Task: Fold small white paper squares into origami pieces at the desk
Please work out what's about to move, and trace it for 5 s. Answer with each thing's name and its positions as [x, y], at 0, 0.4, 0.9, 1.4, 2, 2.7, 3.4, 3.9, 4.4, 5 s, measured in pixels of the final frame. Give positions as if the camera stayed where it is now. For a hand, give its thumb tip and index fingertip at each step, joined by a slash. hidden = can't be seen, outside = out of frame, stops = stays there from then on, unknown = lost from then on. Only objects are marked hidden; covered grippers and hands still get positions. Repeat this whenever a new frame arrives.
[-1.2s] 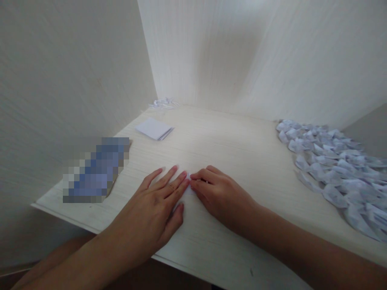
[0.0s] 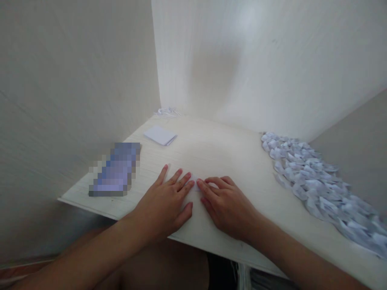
small folded white paper: [195, 184] [195, 187] [195, 192] [195, 191] [202, 163] [202, 158] [202, 158] [203, 159] [205, 161] [204, 164]
left hand: [191, 202]/[195, 181] [195, 193]/[197, 184] [200, 184]/[194, 174] unknown
right hand: [203, 197]/[195, 182] [199, 208]/[198, 183] [191, 208]/[198, 181] [198, 201]/[206, 178] [207, 164]/[208, 154] [207, 161]/[204, 151] [209, 160]/[206, 151] [207, 161]/[204, 153] [204, 165]/[204, 152] [203, 168]/[202, 157]

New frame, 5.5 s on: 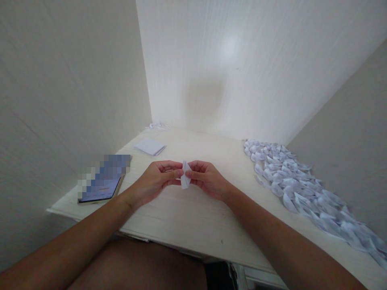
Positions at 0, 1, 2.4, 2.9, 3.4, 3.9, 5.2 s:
small folded white paper: [186, 175] [189, 178] [189, 179] [189, 168] stops
left hand: [184, 172]/[186, 167] [183, 169]/[187, 161] [175, 175]/[184, 174] [192, 179]/[190, 166] [185, 171]/[183, 164] [189, 172]/[185, 164] [187, 167]/[173, 162]
right hand: [186, 173]/[184, 169] [190, 177]/[187, 166] [188, 175]/[186, 167] [192, 163]/[195, 165] [185, 172]/[190, 172] [186, 169]/[192, 156] [185, 169]/[189, 151]

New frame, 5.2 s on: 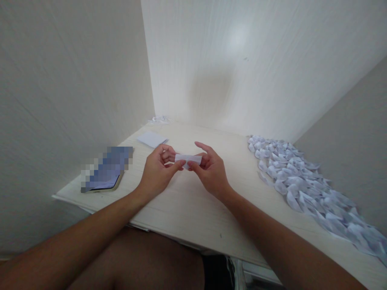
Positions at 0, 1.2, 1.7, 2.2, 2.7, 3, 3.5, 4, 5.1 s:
small folded white paper: [188, 160] [182, 164] [188, 164] [186, 168] [189, 166] [188, 166] [186, 169] [187, 171] [187, 159]
left hand: [188, 161]/[175, 155] [186, 162]/[173, 152] [184, 167]/[185, 163] [187, 164]/[182, 159] [181, 158]/[183, 161] [179, 158]/[181, 161] [178, 161]/[180, 165] [184, 169]/[182, 175] [183, 157]/[179, 163]
right hand: [186, 162]/[191, 145] [188, 162]/[191, 156] [193, 163]/[195, 157] [185, 165]/[186, 169] [186, 163]/[189, 168] [185, 164]/[192, 171] [185, 167]/[188, 172] [186, 168]/[192, 175] [195, 154]/[196, 151]

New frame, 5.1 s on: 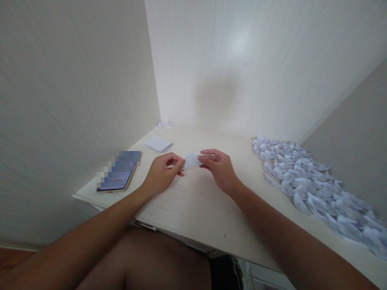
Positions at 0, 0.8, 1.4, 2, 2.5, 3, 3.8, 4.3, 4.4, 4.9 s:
small folded white paper: [191, 161] [193, 160] [191, 158] [188, 156] [191, 155] [193, 155] [196, 149] [190, 154] [189, 154] [189, 158]
left hand: [187, 160]/[184, 165] [183, 165]/[189, 159] [183, 162]/[184, 161] [185, 161]/[185, 161] [188, 157]/[181, 154] [192, 156]/[181, 151] [194, 148]/[187, 150] [186, 154]/[178, 151] [185, 156]/[178, 153] [186, 158]/[183, 159]
right hand: [198, 156]/[200, 154] [200, 158]/[203, 154] [199, 160]/[198, 155] [193, 160]/[195, 161] [194, 159]/[200, 154] [195, 159]/[200, 154] [201, 153]/[207, 154] [197, 157]/[201, 155] [196, 158]/[200, 156] [196, 157]/[198, 163]

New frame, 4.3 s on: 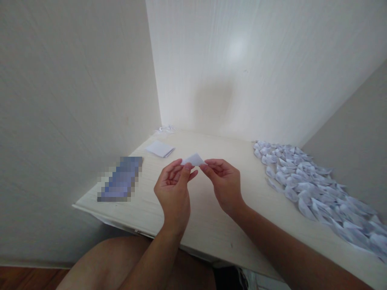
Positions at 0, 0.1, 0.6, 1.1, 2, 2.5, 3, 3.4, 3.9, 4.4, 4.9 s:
small folded white paper: [194, 161] [193, 161] [193, 165] [194, 167] [193, 167] [197, 168] [197, 167] [198, 166] [198, 166] [200, 167] [206, 166]
left hand: [190, 162]/[182, 158] [190, 164]/[182, 160] [190, 166]/[186, 167] [188, 169]/[193, 173] [191, 171]/[186, 163] [191, 172]/[188, 167] [193, 172]/[190, 168] [193, 172]/[190, 168] [193, 172]/[191, 169] [195, 172]/[194, 172] [198, 176]/[201, 172]
right hand: [201, 165]/[204, 162] [200, 165]/[204, 163] [200, 164]/[201, 170] [199, 164]/[200, 173] [199, 166]/[202, 177] [194, 172]/[196, 162] [195, 171]/[196, 161] [196, 171]/[197, 161] [196, 171]/[197, 162] [195, 171]/[197, 163] [204, 169]/[205, 161]

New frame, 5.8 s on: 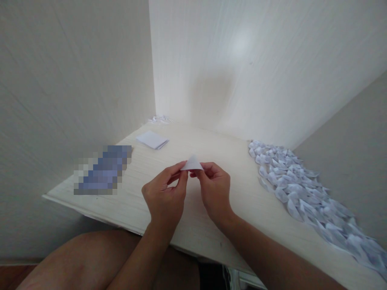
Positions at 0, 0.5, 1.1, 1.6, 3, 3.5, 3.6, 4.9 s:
small folded white paper: [192, 164] [202, 167] [195, 161] [184, 176] [183, 173] [185, 170] [184, 171] [183, 181]
left hand: [184, 169]/[186, 162] [193, 172]/[197, 167] [194, 167]/[194, 161] [190, 176]/[186, 166] [188, 174]/[181, 169] [189, 174]/[182, 168] [189, 175]/[181, 168] [183, 173]/[182, 179]
right hand: [194, 166]/[192, 166] [201, 169]/[197, 180] [198, 159]/[196, 161] [187, 171]/[195, 170] [183, 172]/[187, 179] [184, 173]/[189, 184] [183, 175]/[188, 184] [179, 179]/[185, 185]

